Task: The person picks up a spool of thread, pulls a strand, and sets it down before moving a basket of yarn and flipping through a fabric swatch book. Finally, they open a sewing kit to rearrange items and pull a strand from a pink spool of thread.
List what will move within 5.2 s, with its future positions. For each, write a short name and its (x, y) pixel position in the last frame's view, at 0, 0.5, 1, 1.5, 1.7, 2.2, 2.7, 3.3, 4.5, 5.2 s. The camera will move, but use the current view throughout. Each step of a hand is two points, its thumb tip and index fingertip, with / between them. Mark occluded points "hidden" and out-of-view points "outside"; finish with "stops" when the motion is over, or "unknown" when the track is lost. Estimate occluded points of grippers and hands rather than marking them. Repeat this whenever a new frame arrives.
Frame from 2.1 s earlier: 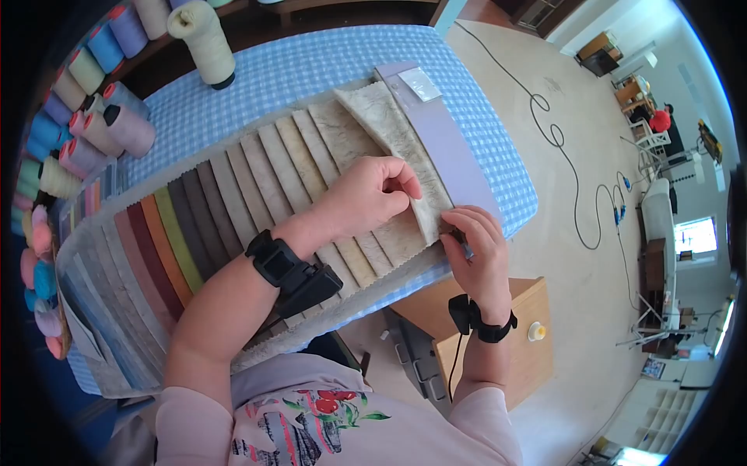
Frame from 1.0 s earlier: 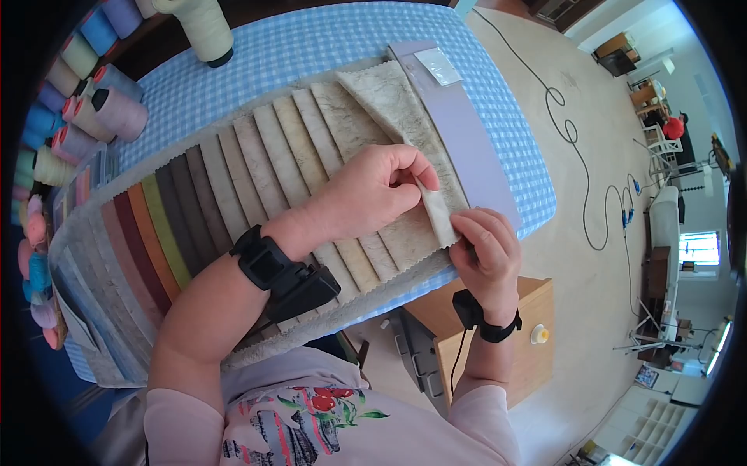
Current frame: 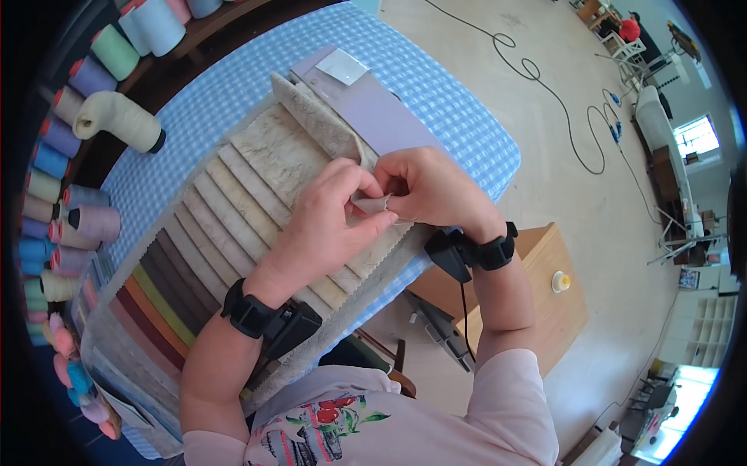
fabric swatch book: (251, 239) (261, 229) (259, 235) (248, 242) (229, 256) (233, 285) (180, 336) (181, 330) (173, 331) (149, 369)
left hand: (381, 212)/(375, 195) (377, 211)/(375, 196) (370, 203)/(374, 204) (366, 193)/(378, 192) (356, 191)/(372, 191) (163, 381)/(163, 353) (183, 431)/(173, 417) (177, 428)/(174, 421) (174, 420)/(172, 421) (148, 427)/(131, 411)
right hand: (383, 202)/(384, 192) (393, 194)/(385, 181) (391, 186)/(385, 182) (395, 188)/(389, 180) (400, 202)/(390, 190) (459, 177)/(459, 170) (423, 223)/(409, 219) (306, 288)/(311, 232) (378, 219)/(379, 213) (238, 401)/(217, 356)

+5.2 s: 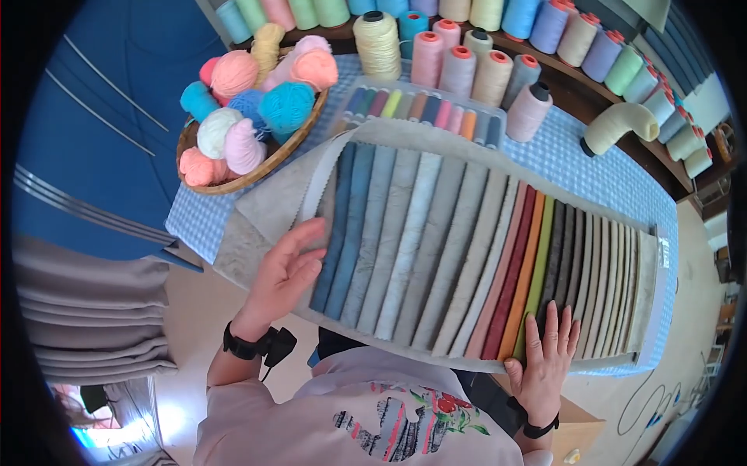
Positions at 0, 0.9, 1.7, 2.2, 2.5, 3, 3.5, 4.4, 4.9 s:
fabric swatch book: (473, 256) (487, 264) (482, 266) (488, 266) stops
left hand: (315, 262)/(318, 225) (441, 346)/(475, 316) (392, 308)/(388, 298) (395, 306)/(405, 292) (397, 308)/(380, 305) (414, 373)/(427, 365) stops
right hand: (505, 357)/(533, 317) (465, 321)/(458, 302) (480, 311)/(471, 309) (482, 312)/(488, 306) (483, 312)/(485, 305) (486, 308)/(483, 305) (485, 310)/(482, 305) stops

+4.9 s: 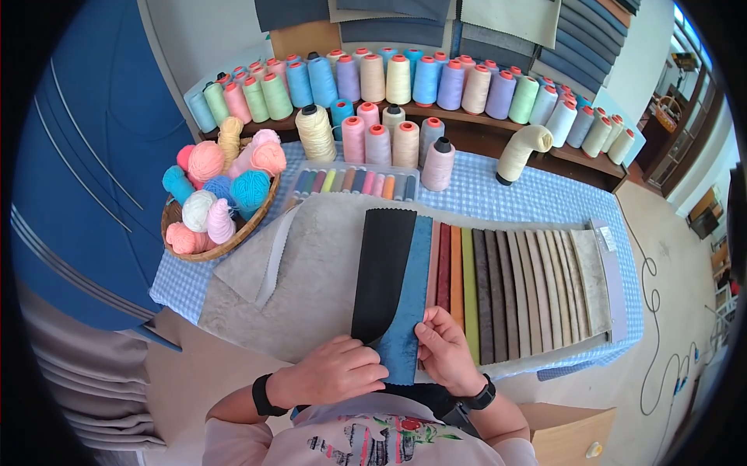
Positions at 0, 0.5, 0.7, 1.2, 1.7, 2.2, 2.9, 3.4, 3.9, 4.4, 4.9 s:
fabric swatch book: (418, 285) (422, 287) (421, 288) (417, 286) (401, 293) (394, 297) (410, 292) stops
left hand: (378, 388)/(380, 376) (371, 385)/(377, 381) (367, 383)/(376, 378) (367, 381)/(369, 380) (330, 361)/(323, 356) (355, 361)/(344, 357) (388, 380)/(399, 349) (376, 343)/(380, 336) (372, 337)/(368, 338) (371, 339)/(367, 340) (368, 351)/(363, 350)
right hand: (417, 323)/(416, 320) (418, 323)/(417, 320) (418, 325)/(418, 321) (421, 324)/(417, 319) (360, 386)/(367, 366) (366, 364)/(382, 325) (386, 342)/(388, 340) (384, 349)/(388, 342) (395, 340)/(391, 344) (393, 341)/(393, 344) (390, 348)/(390, 346)

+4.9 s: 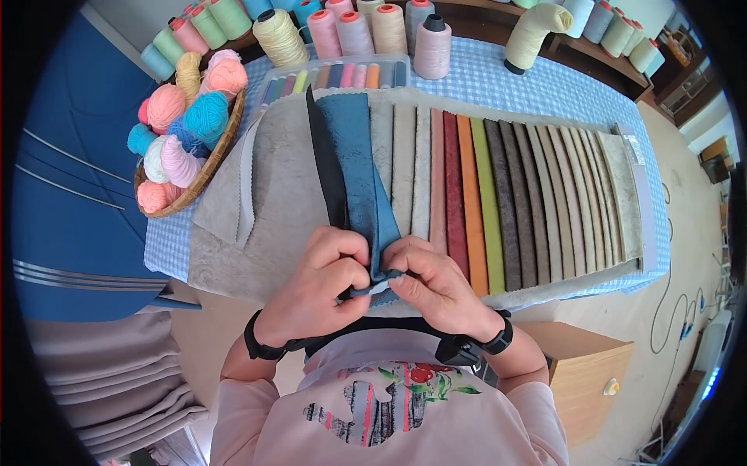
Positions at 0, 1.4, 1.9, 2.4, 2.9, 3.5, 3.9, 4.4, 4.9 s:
fabric swatch book: (416, 200) (384, 201) (388, 193) stops
left hand: (364, 286)/(355, 287) (276, 297)/(274, 253) (303, 262)/(294, 261) (320, 265)/(317, 264) (279, 258)/(277, 262) (297, 260)/(297, 255) (281, 254)/(277, 245) (265, 244)/(270, 219) (333, 271)/(327, 220)
right hand: (390, 282)/(391, 278) (399, 286)/(401, 275) (394, 291)/(394, 276) (388, 284)/(398, 284) (411, 281)/(407, 276) (428, 280)/(408, 272) (399, 286)/(382, 277) (392, 289)/(382, 281) (392, 291)/(384, 282)

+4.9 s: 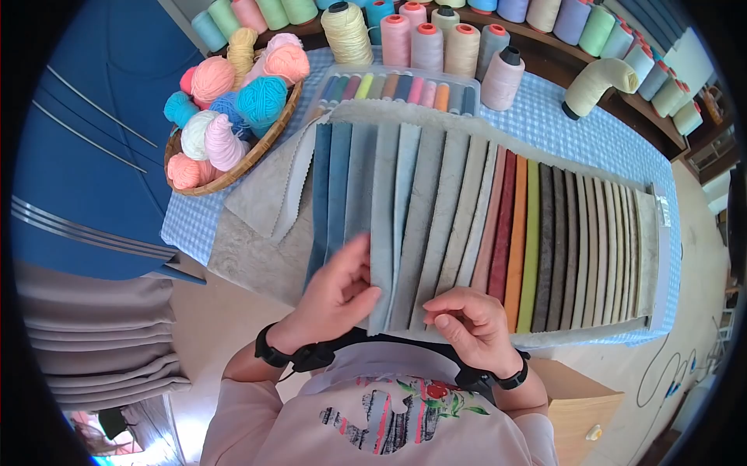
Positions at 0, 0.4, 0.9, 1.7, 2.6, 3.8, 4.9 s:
left hand: (377, 290)/(380, 238) (425, 312)/(456, 273) (404, 315)/(430, 276) (392, 300)/(414, 263) (403, 294)/(406, 281) (335, 242)/(335, 208) (406, 289)/(412, 237)
right hand: (434, 319)/(428, 310) (446, 310)/(463, 261) (450, 301)/(452, 279) (454, 303)/(462, 289) (445, 313)/(453, 304) (449, 314)/(460, 304) (427, 315)/(430, 282)

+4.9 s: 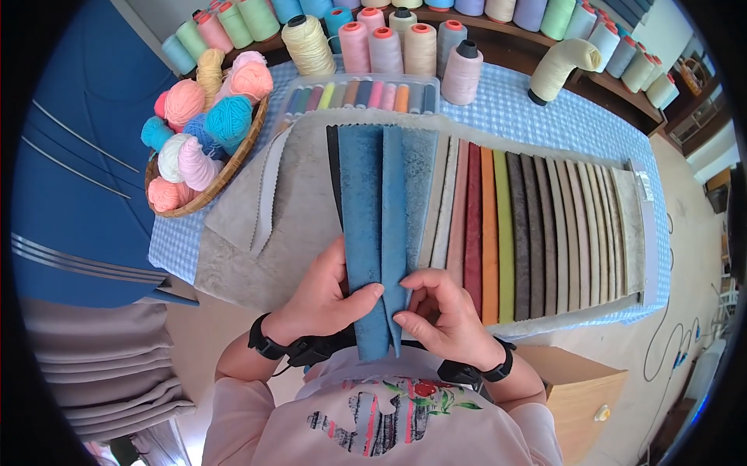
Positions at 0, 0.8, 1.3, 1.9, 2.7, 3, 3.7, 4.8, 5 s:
fabric swatch book: (423, 227) (414, 227) (410, 223) (409, 221) (405, 223) (407, 223) (408, 223) (429, 223) (429, 224)
left hand: (377, 288)/(378, 238) (296, 254)/(285, 200) (314, 262)/(308, 254) (300, 267)/(287, 263) (396, 300)/(400, 279) (398, 302)/(403, 278) (357, 309)/(369, 278) (302, 243)/(292, 197) (307, 261)/(303, 211)
right hand: (402, 312)/(401, 280) (423, 307)/(417, 294) (422, 306)/(417, 295) (421, 306)/(415, 295) stops

